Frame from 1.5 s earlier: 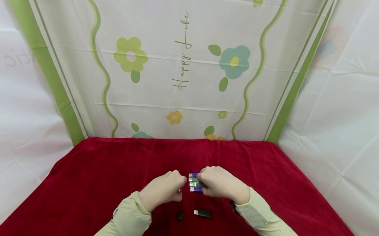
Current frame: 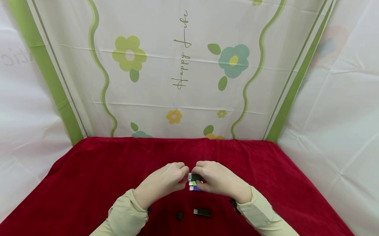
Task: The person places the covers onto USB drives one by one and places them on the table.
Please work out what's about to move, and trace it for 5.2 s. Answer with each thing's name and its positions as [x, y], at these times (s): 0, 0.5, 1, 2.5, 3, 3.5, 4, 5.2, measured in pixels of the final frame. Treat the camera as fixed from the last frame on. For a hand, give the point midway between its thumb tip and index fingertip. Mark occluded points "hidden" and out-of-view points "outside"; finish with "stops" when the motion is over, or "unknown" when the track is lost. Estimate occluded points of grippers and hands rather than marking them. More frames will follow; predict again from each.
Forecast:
gray USB drive: [196, 177] [195, 176] [194, 175] [193, 180] [196, 182] [196, 189] [197, 193] [199, 195]
clear USB cap: [186, 178] [188, 176] [188, 175] [188, 180] [191, 182] [192, 189] [192, 193] [193, 195]
left hand: [181, 180] [181, 180] [181, 180] [182, 186] [179, 185] [178, 186] [179, 188] [178, 191]
right hand: [200, 183] [199, 182] [197, 181] [195, 185] [202, 186] [203, 192] [202, 195] [200, 203]

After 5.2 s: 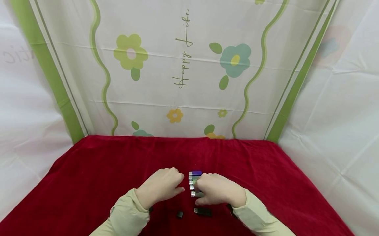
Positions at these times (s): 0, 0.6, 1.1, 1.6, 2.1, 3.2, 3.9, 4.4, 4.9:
black USB drive: [203, 212] [203, 212] [203, 214] [204, 196] [209, 181] [207, 181] [208, 179] [202, 177] [202, 179]
black USB cap: [180, 214] [180, 214] [180, 214] [180, 214] [180, 214] [185, 211] [181, 180] [188, 178] [189, 178]
left hand: [179, 190] [176, 192] [175, 194] [173, 208] [176, 214] [181, 215] [177, 185] [182, 182] [184, 183]
right hand: [201, 202] [201, 218] [206, 216] [208, 200] [212, 185] [210, 186] [210, 183] [205, 183] [203, 184]

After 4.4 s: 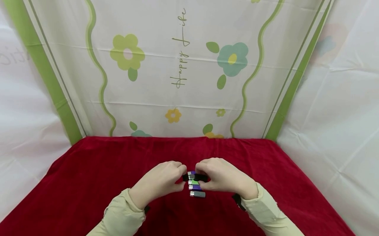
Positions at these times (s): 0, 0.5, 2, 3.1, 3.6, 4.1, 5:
black USB drive: [200, 177] [200, 178] [196, 175] [195, 180] [197, 194] [197, 199] [198, 200]
black USB cap: [185, 178] [187, 178] [187, 176] [187, 181] [190, 194] [191, 199] [191, 200]
left hand: [180, 182] [182, 183] [180, 182] [180, 186] [176, 190] [176, 191] [176, 185]
right hand: [203, 182] [202, 184] [196, 180] [196, 186] [204, 198] [204, 200] [203, 185]

